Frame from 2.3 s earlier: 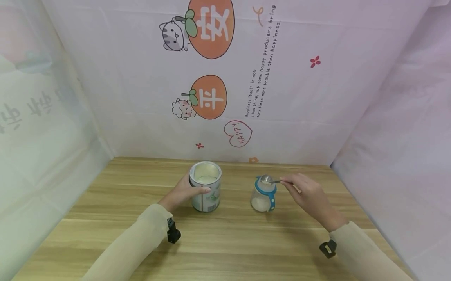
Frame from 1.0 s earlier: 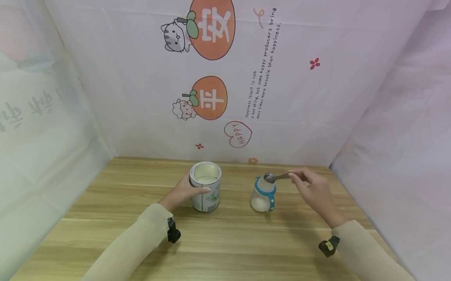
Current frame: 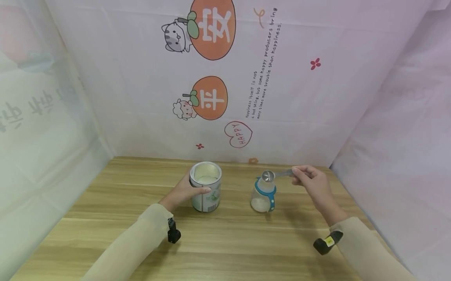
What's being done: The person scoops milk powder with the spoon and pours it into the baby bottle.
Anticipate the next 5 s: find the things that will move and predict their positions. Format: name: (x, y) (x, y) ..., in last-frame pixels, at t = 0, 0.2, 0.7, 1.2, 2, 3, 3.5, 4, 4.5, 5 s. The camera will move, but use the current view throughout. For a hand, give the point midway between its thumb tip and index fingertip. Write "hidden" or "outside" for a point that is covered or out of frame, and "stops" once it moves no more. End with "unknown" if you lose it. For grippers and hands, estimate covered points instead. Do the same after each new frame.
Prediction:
metal measuring spoon: (278, 174) (276, 173) (266, 169) (251, 165) (231, 162) (217, 169) (214, 171) (210, 173) (209, 176) (207, 178)
right hand: (297, 170) (295, 169) (285, 164) (270, 160) (250, 156) (232, 161) (228, 162) (221, 165) (213, 169) (210, 173)

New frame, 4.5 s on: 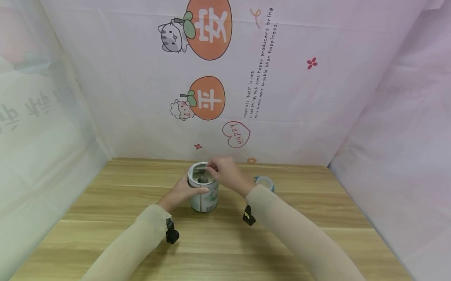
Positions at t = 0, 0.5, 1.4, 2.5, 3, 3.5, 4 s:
right hand: (211, 169) (207, 173) (205, 178) (212, 168) (220, 164) (225, 162) (227, 163)

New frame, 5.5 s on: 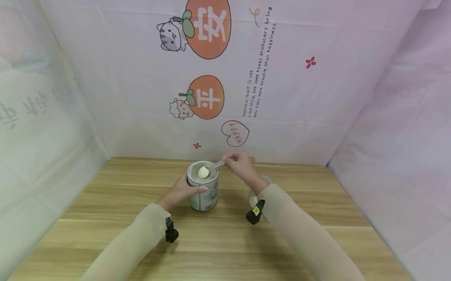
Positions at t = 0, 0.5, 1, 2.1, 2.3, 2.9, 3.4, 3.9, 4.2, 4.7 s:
metal measuring spoon: (212, 168) (213, 166) (220, 162) (243, 163) (249, 164) (266, 168) (275, 172) (275, 175) (274, 176) (273, 178)
right hand: (228, 160) (230, 157) (237, 155) (261, 156) (267, 157) (284, 162) (294, 166) (294, 168) (293, 169) (290, 172)

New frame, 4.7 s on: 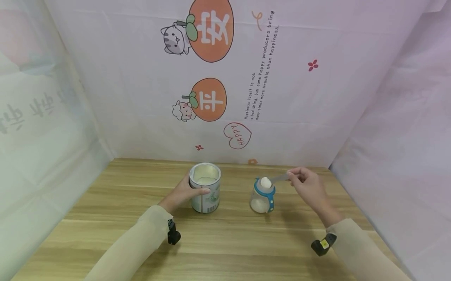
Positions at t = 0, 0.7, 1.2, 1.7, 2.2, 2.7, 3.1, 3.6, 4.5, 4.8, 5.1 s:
metal measuring spoon: (275, 180) (273, 182) (272, 184) (270, 185) (273, 183) (274, 182) (273, 182) (274, 179) (273, 173) (265, 170) (255, 168)
right hand: (292, 174) (289, 178) (286, 182) (283, 186) (283, 188) (286, 185) (287, 182) (292, 178) (293, 169) (285, 166) (274, 164)

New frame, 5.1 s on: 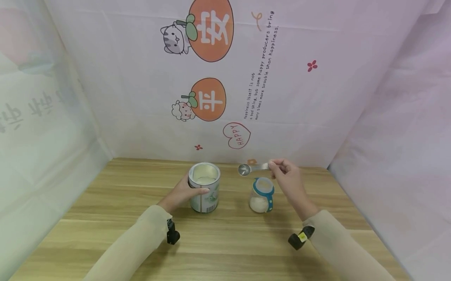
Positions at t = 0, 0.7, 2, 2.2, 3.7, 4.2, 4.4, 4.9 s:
metal measuring spoon: (254, 168) (228, 165) (210, 175) stops
right hand: (274, 164) (246, 159) (218, 167) (217, 168) (211, 179) (212, 176) (213, 172) (218, 167)

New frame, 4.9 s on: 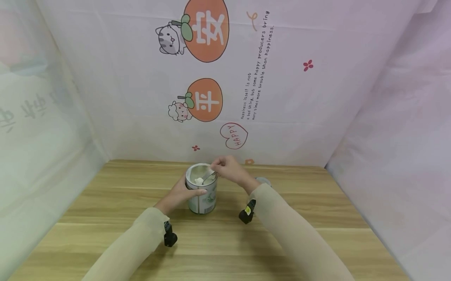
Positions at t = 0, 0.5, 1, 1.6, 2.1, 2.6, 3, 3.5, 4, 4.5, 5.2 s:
metal measuring spoon: (206, 176) (208, 173) (209, 175) (209, 173) (210, 170) (214, 167) (219, 166) (230, 165) (243, 165) (259, 166) (273, 174)
right hand: (215, 168) (220, 165) (222, 165) (224, 164) (226, 161) (230, 158) (235, 157) (248, 157) (261, 158) (277, 159) (292, 168)

